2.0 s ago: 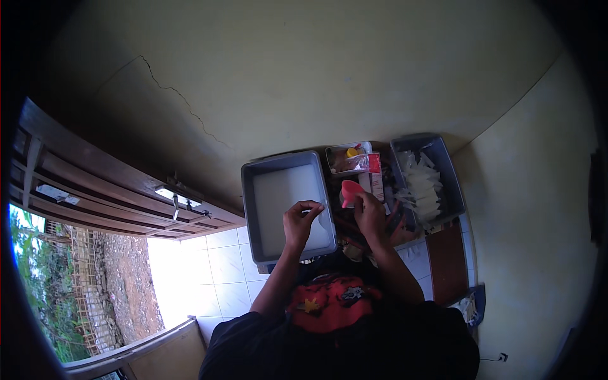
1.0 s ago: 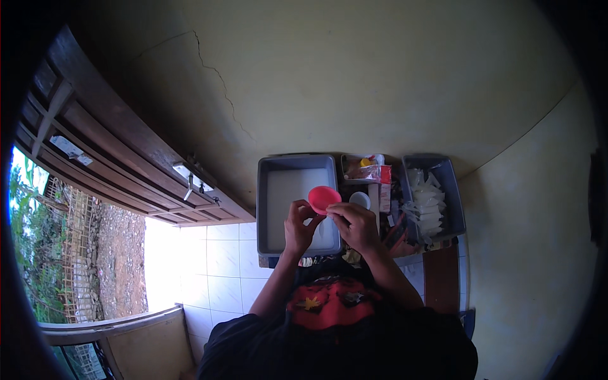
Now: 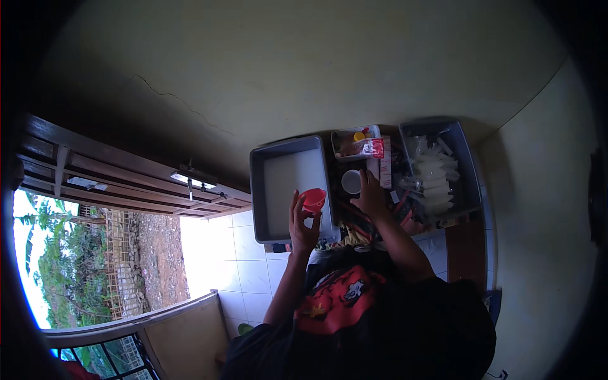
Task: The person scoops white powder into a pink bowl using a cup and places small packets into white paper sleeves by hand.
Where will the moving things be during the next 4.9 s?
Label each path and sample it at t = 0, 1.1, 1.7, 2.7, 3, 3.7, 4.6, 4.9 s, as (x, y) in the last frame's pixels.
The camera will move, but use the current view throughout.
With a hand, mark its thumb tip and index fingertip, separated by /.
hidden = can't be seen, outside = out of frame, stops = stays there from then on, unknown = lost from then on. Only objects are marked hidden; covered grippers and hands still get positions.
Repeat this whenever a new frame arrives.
red plastic funnel: (313, 200) (263, 195) (265, 198) (274, 182) (281, 180) (289, 177) stops
translucent plastic cup: (352, 181) (306, 192) (309, 199) (288, 164) (293, 160) (293, 153) (284, 150) (283, 150)
left hand: (318, 212)/(303, 195) (271, 204)/(257, 193) (271, 208)/(259, 197) (279, 196)/(258, 178) (286, 195)/(265, 174) (293, 189)/(273, 168) stops
right hand: (352, 199)/(362, 169) (310, 203)/(307, 181) (315, 202)/(309, 188) (299, 180)/(293, 145) (306, 176)/(291, 146) (310, 166)/(285, 148) (300, 162)/(277, 152) unknown

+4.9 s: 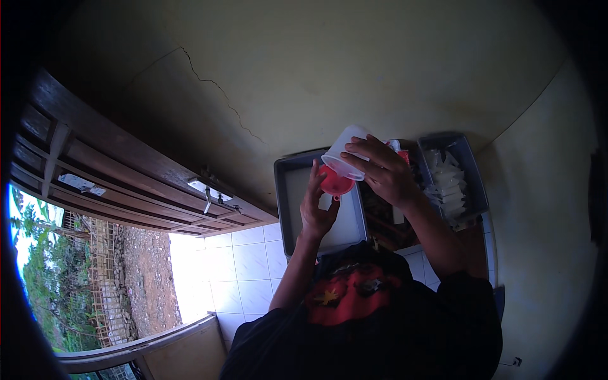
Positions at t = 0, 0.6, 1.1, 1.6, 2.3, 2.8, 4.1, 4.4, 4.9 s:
red plastic funnel: (335, 182) (336, 181) (332, 178) (348, 177) (368, 185) (379, 189) (374, 195) (372, 194) (377, 188)
translucent plastic cup: (347, 153) (348, 153) (366, 151) (375, 181) (377, 192) (384, 190) stops
left hand: (337, 194)/(324, 170) (336, 194)/(323, 170) (335, 193)/(321, 169) (350, 192)/(337, 171) (368, 199)/(359, 180) (377, 204)/(369, 185) (374, 200)/(363, 190) (377, 199)/(367, 194) (388, 190)/(379, 186)

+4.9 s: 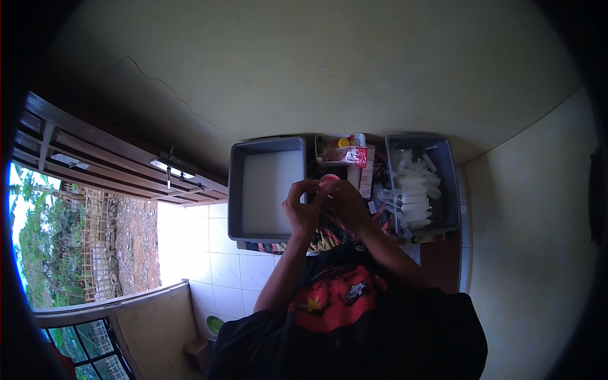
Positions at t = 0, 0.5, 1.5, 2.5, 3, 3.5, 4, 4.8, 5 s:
narrow clear plastic sleeve: (323, 192) (325, 199) (371, 206) (390, 218) (377, 220) (407, 231) (424, 223) (440, 217) (440, 215)
left hand: (324, 189)/(315, 183) (325, 210)/(329, 197) (363, 204)/(366, 199) (381, 214)/(390, 213) (367, 211)/(374, 215) (391, 236)/(389, 239) (418, 233)/(419, 232) (443, 211)/(441, 210) (442, 209)/(440, 208)
right hand: (322, 199)/(322, 189) (323, 203)/(318, 198) (378, 212)/(377, 222) (397, 226)/(394, 223) (390, 249)/(386, 246) (408, 239)/(402, 227) (421, 216)/(415, 216) (444, 209)/(439, 204) (441, 210)/(439, 204)

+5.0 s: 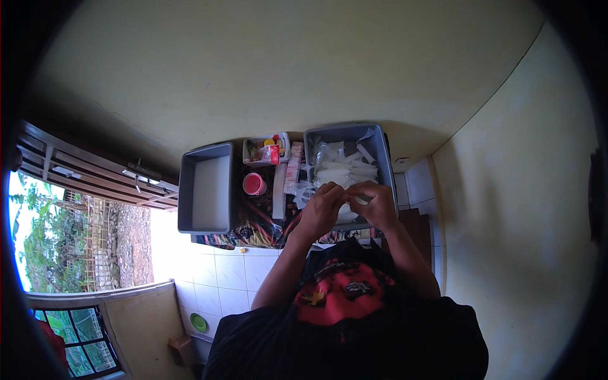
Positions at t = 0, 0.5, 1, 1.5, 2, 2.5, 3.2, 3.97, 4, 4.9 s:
narrow clear plastic sleeve: (346, 205) (346, 198) (343, 197) (341, 198) (340, 201) (338, 201) (336, 190) (341, 190) (340, 189) (330, 192)
left hand: (345, 198)/(344, 197) (347, 193)/(343, 190) (340, 192)/(339, 187) (337, 198)/(328, 195) (336, 199)/(330, 195) (335, 201)/(327, 193) (330, 190)/(325, 185) (335, 193)/(336, 188) (334, 193)/(335, 188) (314, 194)/(314, 189)
right hand: (347, 199)/(346, 192) (351, 190)/(352, 185) (348, 195)/(348, 191) (347, 199)/(347, 194) (345, 206)/(344, 195) (343, 209)/(342, 201) (349, 184)/(345, 183) (351, 178)/(348, 176) (349, 177)/(346, 175) (344, 197)/(343, 185)

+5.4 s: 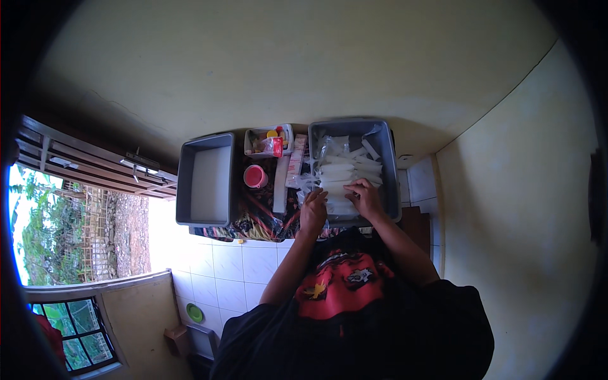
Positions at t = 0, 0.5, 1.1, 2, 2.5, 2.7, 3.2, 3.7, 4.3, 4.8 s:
red plastic funnel: (254, 176) (254, 176) (254, 176) (254, 176) (254, 176) (254, 176) (254, 176) (264, 174) (263, 169) (213, 160)
narrow clear plastic sleeve: hidden hidden hidden (284, 206) (266, 199) (261, 193) (245, 197) (238, 198) (229, 189) (226, 179)
left hand: (321, 203)/(326, 192) (324, 203)/(325, 191) (284, 193)/(284, 185) (271, 212)/(277, 209) (263, 199)/(264, 192) (257, 194)/(259, 189) (244, 193)/(244, 191) (233, 193)/(233, 191) (229, 187)/(228, 184) (223, 180)/(223, 178)
right hand: (347, 195)/(345, 186) (346, 194)/(349, 185) (307, 194)/(307, 186) (285, 206)/(287, 202) (265, 198)/(269, 188) (257, 196)/(260, 178) (250, 187)/(249, 170) (265, 189)/(265, 182) (264, 180)/(265, 177) (223, 174)/(220, 169)

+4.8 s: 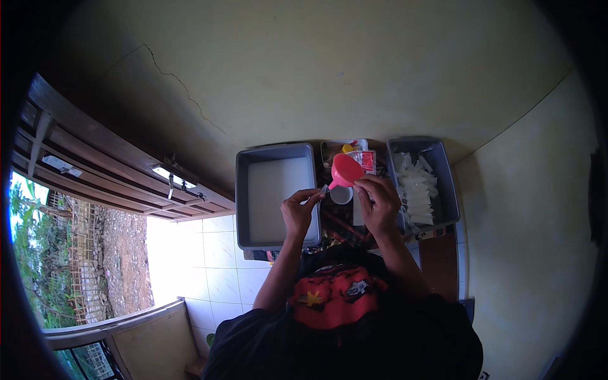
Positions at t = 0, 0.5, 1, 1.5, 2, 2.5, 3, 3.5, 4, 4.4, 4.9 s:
red plastic funnel: (345, 171) (334, 176) (332, 179) (322, 189) (317, 208) (269, 190) (259, 198) (258, 206) (257, 205) (252, 201) (255, 188)
translucent plastic cup: (341, 193) (341, 193) (341, 193) (340, 193) (336, 192) (315, 186) (293, 202) (291, 206) (293, 205) (284, 197) (277, 170)
left hand: (321, 194)/(317, 192) (328, 194)/(315, 177) (331, 193)/(323, 173) (324, 203)/(312, 183) (321, 220)/(306, 203) (275, 205)/(256, 188) (261, 210)/(249, 195) (260, 217)/(249, 201) (259, 217)/(248, 201) (255, 213)/(242, 196) (255, 203)/(241, 184)
right hand: (358, 187)/(359, 181) (347, 190)/(346, 184) (340, 189)/(338, 183) (342, 204)/(343, 177) (335, 203)/(341, 174) (311, 201)/(328, 163) (300, 210)/(297, 190) (297, 205)/(292, 193) (297, 208)/(292, 195) (285, 209)/(291, 184) (284, 187)/(288, 151)

